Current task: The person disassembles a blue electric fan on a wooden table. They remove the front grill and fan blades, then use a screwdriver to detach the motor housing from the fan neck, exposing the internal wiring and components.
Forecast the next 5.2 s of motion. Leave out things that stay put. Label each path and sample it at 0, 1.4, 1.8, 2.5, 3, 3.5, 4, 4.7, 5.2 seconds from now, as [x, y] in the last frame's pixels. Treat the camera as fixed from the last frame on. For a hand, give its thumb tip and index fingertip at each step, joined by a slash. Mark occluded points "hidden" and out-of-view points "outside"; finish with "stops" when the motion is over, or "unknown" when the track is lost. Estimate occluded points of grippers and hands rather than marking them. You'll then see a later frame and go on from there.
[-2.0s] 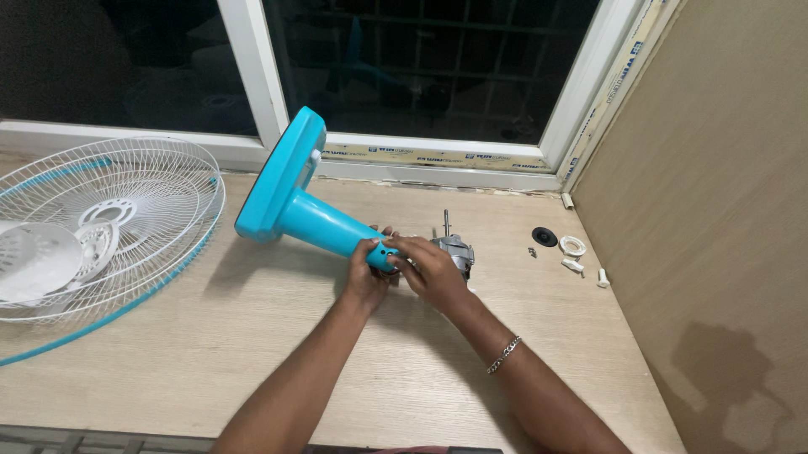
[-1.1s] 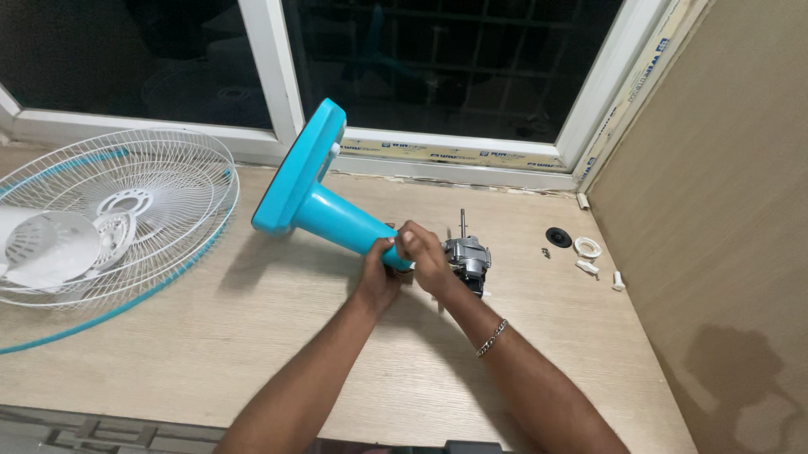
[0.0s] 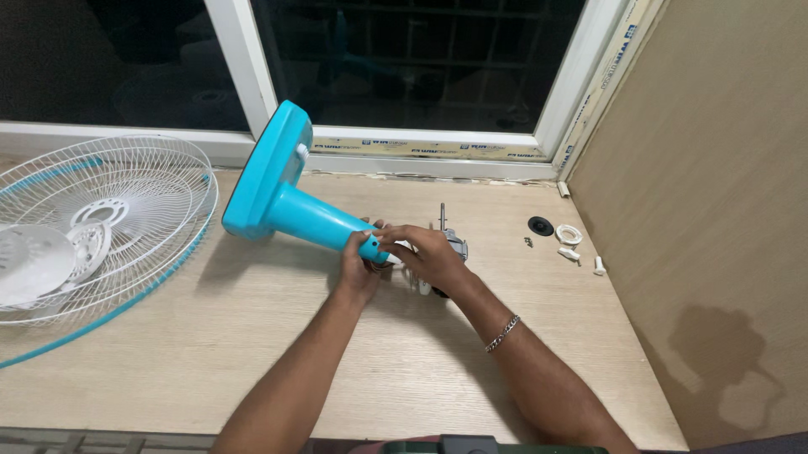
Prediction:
right hand: [385, 251]/[382, 239] [387, 256]/[378, 241] [391, 253]/[384, 245] [395, 244]/[393, 228] [389, 252]/[378, 235] [400, 238]/[392, 222] [407, 241]/[394, 226] [394, 254]/[392, 241] [393, 252]/[392, 237]

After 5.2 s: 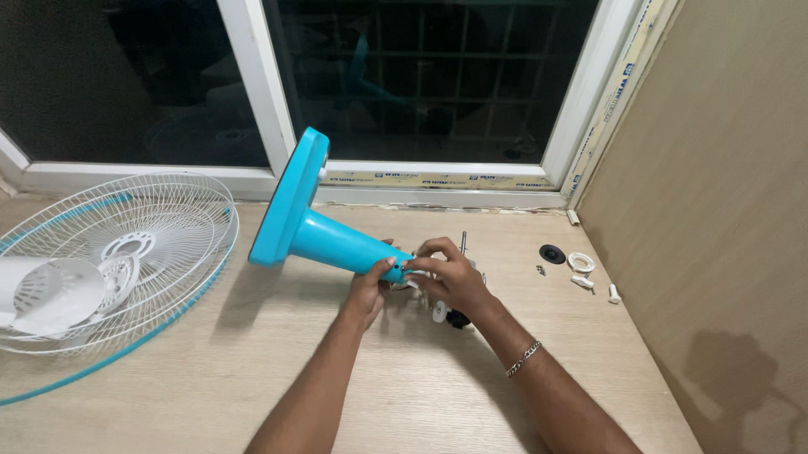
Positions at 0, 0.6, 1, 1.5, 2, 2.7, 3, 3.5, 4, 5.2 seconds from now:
blue fan stand with base: [311, 231] [310, 232] [312, 236] [313, 238] [319, 234] [315, 236] [315, 235] [313, 237] [312, 241] [327, 233]
metal fan motor: [465, 288] [462, 290] [464, 282] [446, 291] [444, 284] [444, 293] [459, 289] [467, 287] [469, 286] [462, 288]
green-handled screwdriver: hidden hidden hidden [432, 241] [449, 231] [428, 251] [415, 267] [412, 267] [411, 270] [420, 257]
left hand: [391, 260]/[388, 243] [390, 258]/[388, 242] [385, 253]/[388, 240] [377, 249]/[387, 244] [395, 255]/[393, 269] [389, 263]/[396, 265] [395, 271]/[397, 266] [402, 278]/[402, 268] [403, 278]/[405, 272] [401, 264]/[402, 275]
right hand: [408, 281]/[408, 266] [411, 273]/[408, 248] [407, 276]/[396, 262] [430, 249]/[425, 231] [448, 231]/[444, 220] [412, 258]/[411, 250] [413, 275]/[403, 258] [412, 278]/[414, 261] [405, 284]/[416, 265] [412, 264]/[410, 251]

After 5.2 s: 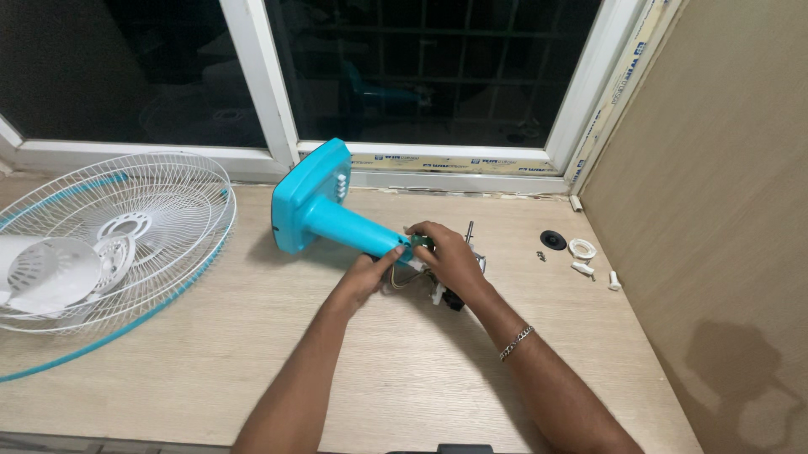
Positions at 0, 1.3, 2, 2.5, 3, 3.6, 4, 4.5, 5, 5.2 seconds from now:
green-handled screwdriver: [420, 241] [416, 247] [457, 225] [443, 235] [436, 239] [446, 233] [440, 238] [436, 244] stops
left hand: [401, 248]/[402, 259] [344, 221]/[404, 203] [420, 237]/[419, 221] [414, 242]/[413, 232] [411, 245]/[408, 236] [404, 240]/[402, 227] [404, 242]/[405, 230] [406, 244]/[408, 232] [408, 242]/[407, 233] [413, 248]/[407, 226]
right hand: [412, 248]/[410, 235] [412, 254]/[405, 240] [426, 231]/[421, 226] [418, 241]/[416, 238] [415, 243]/[413, 240] [420, 238]/[419, 230] [420, 242]/[417, 232] [422, 243]/[418, 236] stops

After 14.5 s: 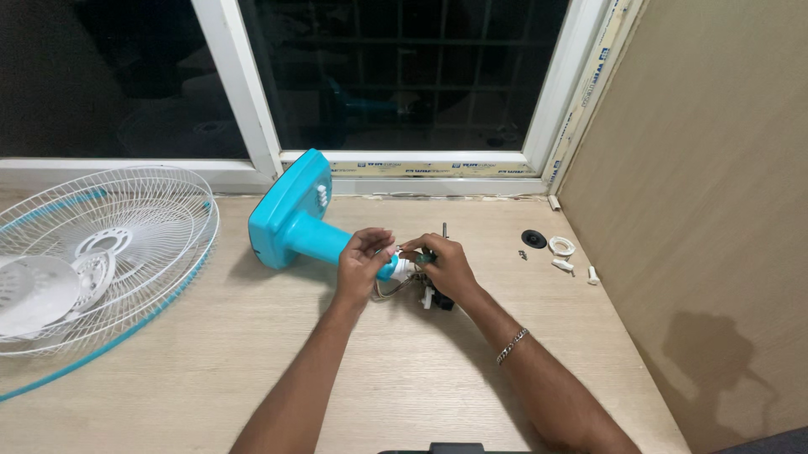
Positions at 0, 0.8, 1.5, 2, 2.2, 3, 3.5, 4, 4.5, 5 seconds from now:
blue fan stand with base: [303, 231] [303, 231] [303, 231] [303, 231] [303, 231] [302, 227] [277, 232] [289, 232] stops
green-handled screwdriver: [425, 257] [525, 245] [569, 269] [555, 256] [527, 256] [467, 258] [471, 261] [472, 262] [484, 262] [477, 280]
metal bolt: [399, 248] [500, 230] hidden hidden hidden [553, 268] stops
left hand: [391, 251]/[382, 232] [456, 253]/[456, 239] [524, 262]/[522, 251] [440, 232]/[434, 227] [367, 238]/[348, 235] [358, 249]/[347, 244] [336, 251]/[326, 245] [345, 257]/[306, 252] [412, 303]/[410, 260] [422, 309]/[426, 283]
right hand: [410, 256]/[406, 249] [498, 243]/[502, 237] [564, 275]/[563, 268] [533, 256]/[547, 248] [499, 251]/[506, 244] [441, 262]/[451, 243] [446, 261]/[456, 246] [449, 261]/[456, 249] [463, 266]/[469, 268] [461, 297]/[462, 291]

